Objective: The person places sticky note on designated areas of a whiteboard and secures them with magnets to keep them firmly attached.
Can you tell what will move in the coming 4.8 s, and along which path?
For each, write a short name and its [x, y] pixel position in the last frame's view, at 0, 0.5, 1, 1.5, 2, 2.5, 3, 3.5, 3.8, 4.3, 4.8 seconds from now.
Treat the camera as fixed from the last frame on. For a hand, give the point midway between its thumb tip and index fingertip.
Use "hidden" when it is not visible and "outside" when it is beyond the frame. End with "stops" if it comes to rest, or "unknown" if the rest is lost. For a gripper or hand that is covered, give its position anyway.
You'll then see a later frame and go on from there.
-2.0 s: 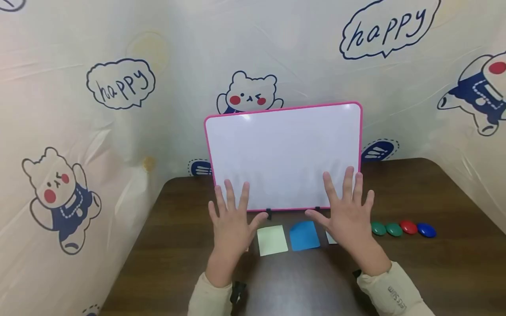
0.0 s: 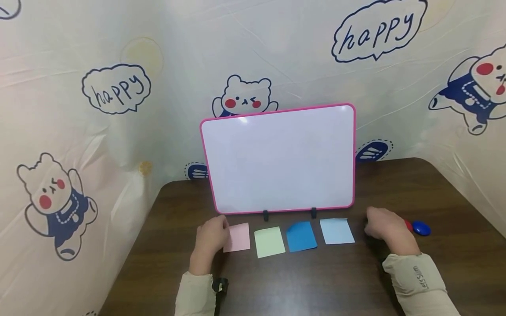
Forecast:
pink sticky note: [236, 238] [240, 231] [238, 226] [235, 221] [233, 219] [233, 215] [232, 198] [233, 182] [229, 169] [223, 153] [223, 148]
round green magnet: hidden [358, 213] [351, 206] [346, 197] [348, 194] [342, 194] [332, 194] [322, 186] [311, 180] [294, 169] [281, 164]
left hand: [218, 230] [224, 223] [222, 216] [219, 212] [216, 208] [215, 207] [214, 190] [212, 174] [206, 162] [201, 144] [201, 138]
right hand: [363, 227] [352, 217] [342, 207] [337, 198] [339, 196] [333, 197] [323, 198] [314, 190] [303, 184] [287, 174] [275, 168]

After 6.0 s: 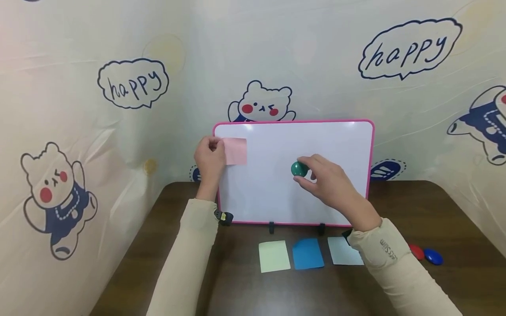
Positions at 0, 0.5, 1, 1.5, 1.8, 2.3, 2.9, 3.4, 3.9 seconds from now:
round green magnet: [299, 169] [290, 160] [278, 155] [263, 151] [252, 149] [233, 143] stops
right hand: [289, 173] [280, 164] [267, 160] [252, 156] [241, 153] [223, 146] [221, 143] stops

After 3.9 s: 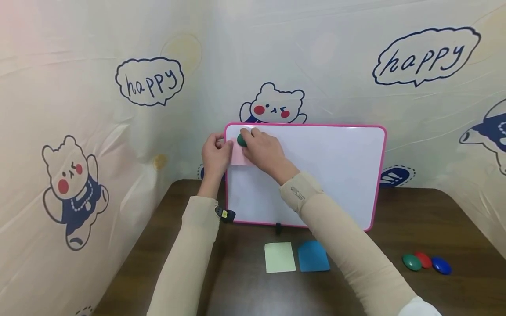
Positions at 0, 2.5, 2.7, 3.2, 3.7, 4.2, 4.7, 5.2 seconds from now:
pink sticky note: [239, 154] [278, 154] stops
light green sticky note: [279, 257] [279, 257] [278, 258] [275, 252] [272, 245] [270, 237] [268, 231] [268, 216]
round green magnet: [412, 262] [402, 260] [398, 259] [389, 253] [387, 249] [385, 242] [386, 240] [386, 233]
left hand: [220, 136] [261, 246] [262, 242] [261, 236] [260, 231] [256, 224] [252, 216] [247, 204]
right hand: [234, 141] [394, 261] [390, 259] [378, 256] [376, 249] [374, 244] [374, 242] [372, 234]

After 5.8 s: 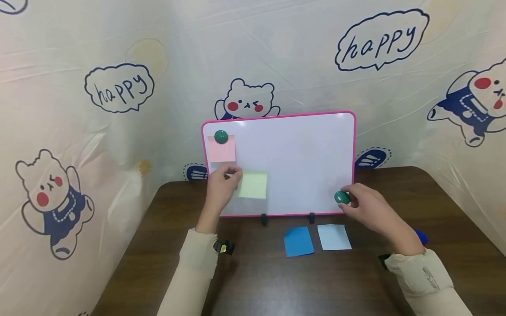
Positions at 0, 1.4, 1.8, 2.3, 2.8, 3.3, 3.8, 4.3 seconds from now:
light green sticky note: [253, 185] [254, 151] [257, 149] [255, 148] [254, 149] stops
round green magnet: [342, 197] [314, 173] [296, 164] [277, 153] [259, 139] [254, 135] stops
left hand: [233, 171] [233, 138] stops
right hand: [334, 202] [305, 178] [287, 169] [268, 156] [250, 142] [245, 137] stops

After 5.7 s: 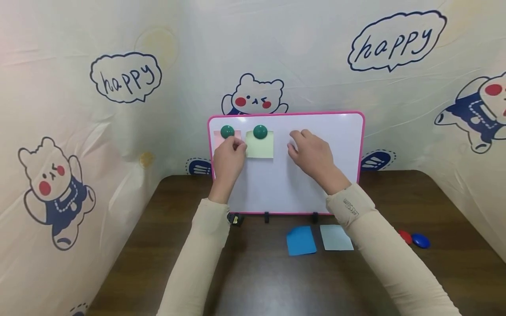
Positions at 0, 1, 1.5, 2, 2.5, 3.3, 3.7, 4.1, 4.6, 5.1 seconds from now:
bright blue sticky note: [301, 241] [301, 241] [301, 241] [297, 244] [299, 218] [294, 208] [292, 203] [285, 198] [283, 185] [290, 170]
round red magnet: hidden [403, 237] [403, 237] [403, 237] [402, 237] [393, 231] [386, 217] [380, 211] [371, 195] [364, 184]
left hand: [237, 144] [263, 197] [283, 231] [283, 230] [282, 209] [279, 196] [276, 192] [270, 184] [264, 171] [269, 158]
right hand: [283, 140] [362, 203] [392, 232] [393, 237] [392, 238] [381, 232] [375, 221] [369, 214] [359, 200] [352, 190]

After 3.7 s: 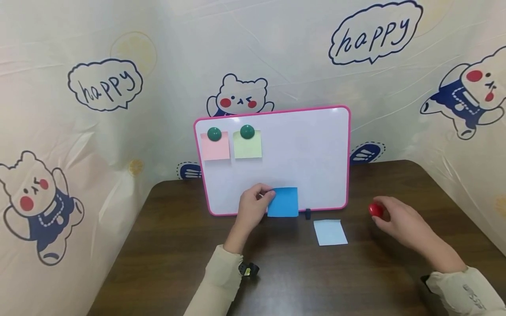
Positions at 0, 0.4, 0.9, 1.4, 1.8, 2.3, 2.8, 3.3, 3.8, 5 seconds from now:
bright blue sticky note: [283, 202] [276, 197] [273, 184] [279, 169] [282, 163] [281, 159] [281, 154] [284, 150] [284, 146] [281, 145]
round red magnet: [376, 210] [369, 204] [358, 189] [351, 179] [346, 174] [338, 167] [335, 161] [321, 150] [307, 145] [283, 131]
left hand: [267, 192] [260, 184] [253, 171] [257, 158] [261, 153] [260, 148] [260, 144] [263, 140] [263, 135] [262, 133]
right hand: [366, 213] [360, 207] [350, 194] [342, 184] [337, 179] [329, 174] [324, 168] [310, 157] [295, 150] [273, 134]

